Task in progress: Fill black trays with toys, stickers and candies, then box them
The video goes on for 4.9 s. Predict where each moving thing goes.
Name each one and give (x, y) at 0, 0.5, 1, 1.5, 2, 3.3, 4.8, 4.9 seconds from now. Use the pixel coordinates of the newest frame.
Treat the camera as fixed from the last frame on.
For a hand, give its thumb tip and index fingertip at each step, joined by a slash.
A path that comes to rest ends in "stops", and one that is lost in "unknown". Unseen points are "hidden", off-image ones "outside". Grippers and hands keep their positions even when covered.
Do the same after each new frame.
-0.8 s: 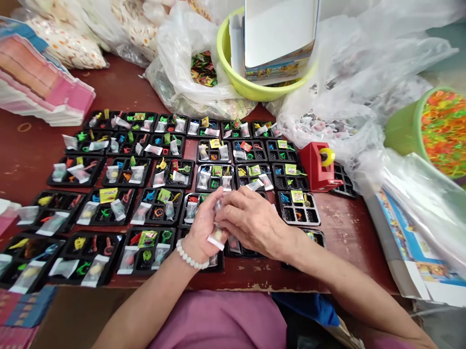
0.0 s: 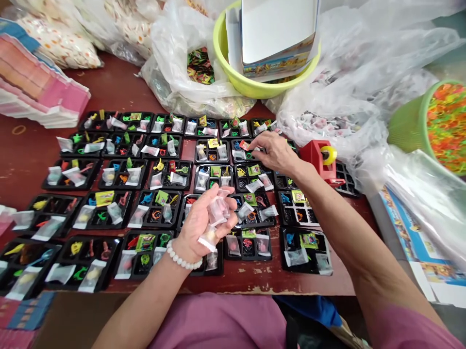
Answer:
bunch of small candy packets: (215, 219) (209, 218) (208, 217) (221, 225) (221, 225) (230, 226) (228, 216) (234, 216)
small white candy packet: hidden (249, 185) (242, 178) stops
left hand: (216, 186)/(230, 191) (212, 188)/(224, 191) (210, 188)/(222, 191) (227, 194)/(234, 204) (231, 200)/(241, 204) (234, 194)/(251, 203) (230, 202)/(242, 200) (232, 203)/(240, 199)
right hand: (254, 152)/(248, 152) (256, 184)/(248, 189) (244, 176)/(243, 174) (235, 201)/(220, 201) (243, 216)/(235, 219) (244, 196)/(240, 199) (231, 244)/(216, 239) (266, 210)/(251, 208)

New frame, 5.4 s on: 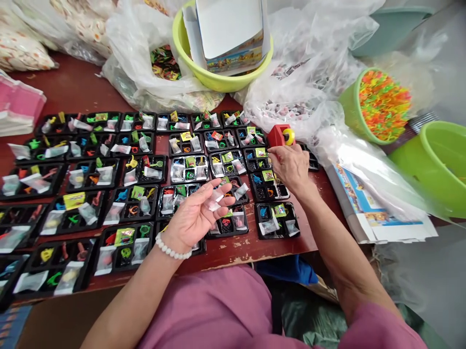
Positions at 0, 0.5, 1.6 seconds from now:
bunch of small candy packets: (217, 198) hidden (200, 192)
left hand: (215, 188)/(221, 180) (216, 189)/(224, 187) (191, 176)/(209, 172)
right hand: (268, 153)/(266, 155) (215, 207)/(211, 205) (229, 180)/(225, 174)

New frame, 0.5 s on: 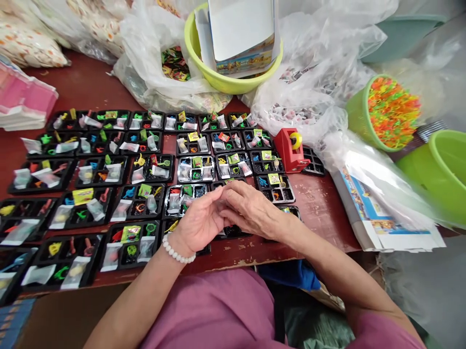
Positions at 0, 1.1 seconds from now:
left hand: (224, 191)/(232, 189) (199, 176)/(217, 173)
right hand: (223, 208)/(218, 206) (237, 181)/(233, 176)

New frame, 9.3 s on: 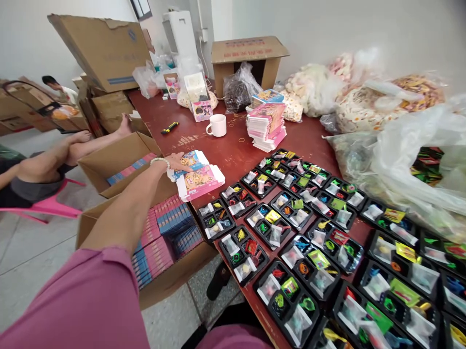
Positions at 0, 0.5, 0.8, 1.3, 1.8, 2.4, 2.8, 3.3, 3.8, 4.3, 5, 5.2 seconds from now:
blue cartoon box: (187, 161) (190, 159) (194, 145) outside outside outside outside outside outside outside outside outside
flat blue cartoon box: hidden hidden (198, 141) outside outside (290, 262) (206, 169) (201, 180) stops
left hand: (194, 171)/(184, 158) (194, 170)/(184, 149) (197, 160)/(187, 140) outside/(330, 310) outside (314, 313)/(303, 265) (213, 162)/(215, 159) outside unknown

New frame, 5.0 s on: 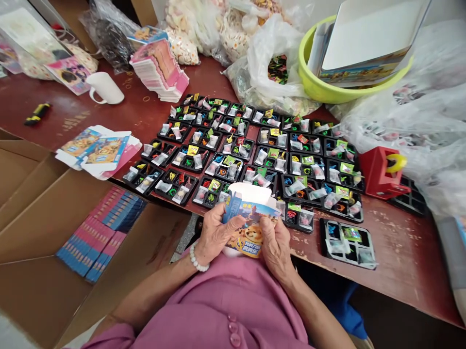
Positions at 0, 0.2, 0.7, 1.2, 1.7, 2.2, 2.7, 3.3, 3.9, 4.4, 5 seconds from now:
blue cartoon box: (248, 225) (246, 225) (246, 226) (247, 226) (253, 223) (246, 223) (244, 231) (246, 241) (246, 240) (248, 241) (251, 236)
left hand: (247, 217)/(240, 216) (238, 210)/(238, 215) (233, 219)/(238, 211) (238, 210)/(243, 204) (238, 221)/(237, 223) (235, 216)/(225, 189) (235, 213)/(238, 207) (242, 222)/(243, 220) (241, 219)/(242, 217) (246, 215)/(243, 218) (242, 210)/(247, 213)
right hand: (263, 215)/(252, 210) (265, 213)/(250, 205) (260, 218)/(250, 220) (269, 216)/(258, 217) (277, 216)/(268, 218) (266, 218)/(270, 196) (267, 219)/(262, 211) (264, 230)/(263, 225) (258, 230)/(258, 224) (260, 218)/(264, 226) (271, 217)/(256, 214)

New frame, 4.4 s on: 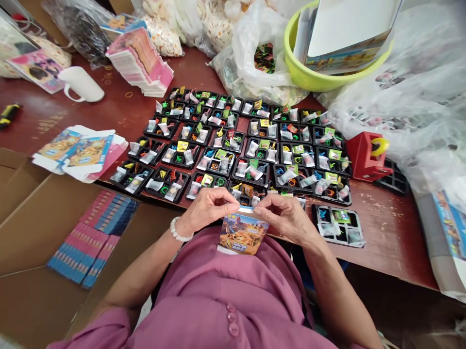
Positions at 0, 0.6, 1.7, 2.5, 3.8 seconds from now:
blue cartoon box: (242, 232) (245, 226) (249, 224) (245, 223) (226, 243)
left hand: (239, 206)/(237, 210) (235, 201)/(240, 204) (236, 209)/(240, 208) (234, 207)/(237, 205) (225, 233)/(225, 201)
right hand: (253, 208)/(257, 216) (264, 206)/(249, 205) (380, 157)/(383, 164) unknown

